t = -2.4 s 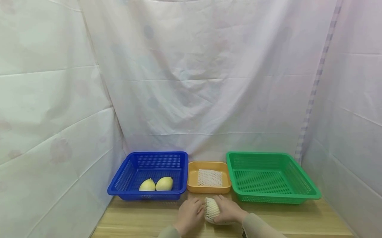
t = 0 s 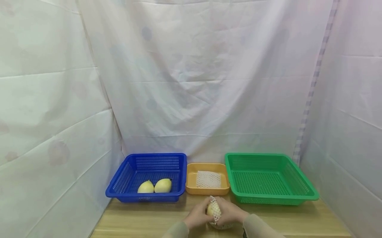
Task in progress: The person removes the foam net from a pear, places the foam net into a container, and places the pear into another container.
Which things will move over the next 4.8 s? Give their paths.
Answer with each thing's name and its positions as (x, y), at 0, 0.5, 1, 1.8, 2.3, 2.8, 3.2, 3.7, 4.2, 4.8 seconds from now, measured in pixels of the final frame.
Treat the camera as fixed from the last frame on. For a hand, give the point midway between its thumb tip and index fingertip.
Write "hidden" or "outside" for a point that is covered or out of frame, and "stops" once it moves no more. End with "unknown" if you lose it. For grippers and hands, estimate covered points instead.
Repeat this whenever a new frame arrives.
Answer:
yellow pear: (214, 211) (213, 211) (212, 209) (210, 210) (210, 211) (210, 212) (210, 212) (208, 211) (206, 211) (204, 212)
left hand: (216, 211) (215, 211) (212, 211) (212, 211) (213, 211) (214, 213) (214, 214) (211, 213) (208, 213) (206, 214)

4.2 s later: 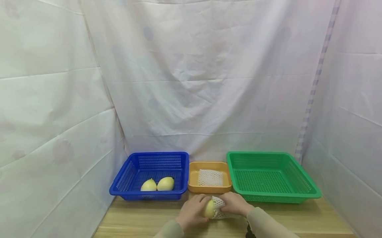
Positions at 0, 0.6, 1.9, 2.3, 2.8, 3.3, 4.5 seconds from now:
yellow pear: (208, 209) (206, 210) (198, 211) stops
white foam net: (221, 208) (222, 210) (224, 211) (224, 209) (223, 198) (221, 181) (208, 163)
left hand: (210, 211) (208, 212) (199, 213) stops
right hand: (220, 210) (223, 213) (229, 212) (224, 209) (225, 196) (221, 182) (209, 164)

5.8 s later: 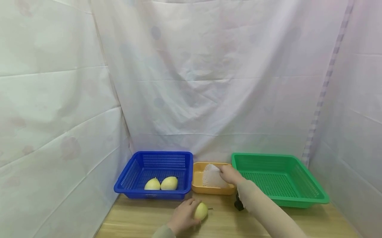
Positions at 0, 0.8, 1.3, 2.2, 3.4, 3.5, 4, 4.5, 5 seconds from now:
right hand: (218, 171) (213, 178) (209, 184) (209, 192) (220, 181) (223, 181) (237, 192) (241, 198) (241, 198)

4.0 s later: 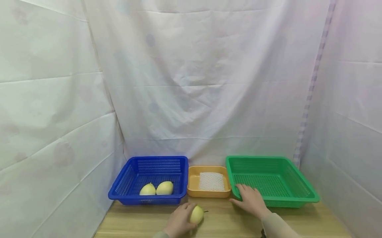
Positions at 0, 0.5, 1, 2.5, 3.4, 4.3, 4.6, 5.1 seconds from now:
yellow pear: (196, 214) (196, 214) (196, 214) (202, 209) (204, 201) (196, 190) (193, 187) (188, 185)
left hand: (196, 217) (196, 217) (197, 218) (203, 211) (204, 203) (199, 192) (195, 190) (191, 187)

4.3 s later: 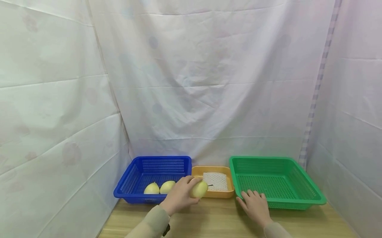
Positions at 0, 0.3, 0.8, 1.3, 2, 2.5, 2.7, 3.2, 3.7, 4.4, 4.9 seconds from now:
yellow pear: (199, 189) (196, 186) (191, 184) (185, 180) (177, 174) (173, 172) (171, 170) (165, 169) (156, 170) (147, 173) (141, 177)
left hand: (201, 191) (198, 189) (193, 187) (186, 181) (180, 176) (175, 173) (173, 172) (166, 170) (157, 170) (148, 173) (141, 179)

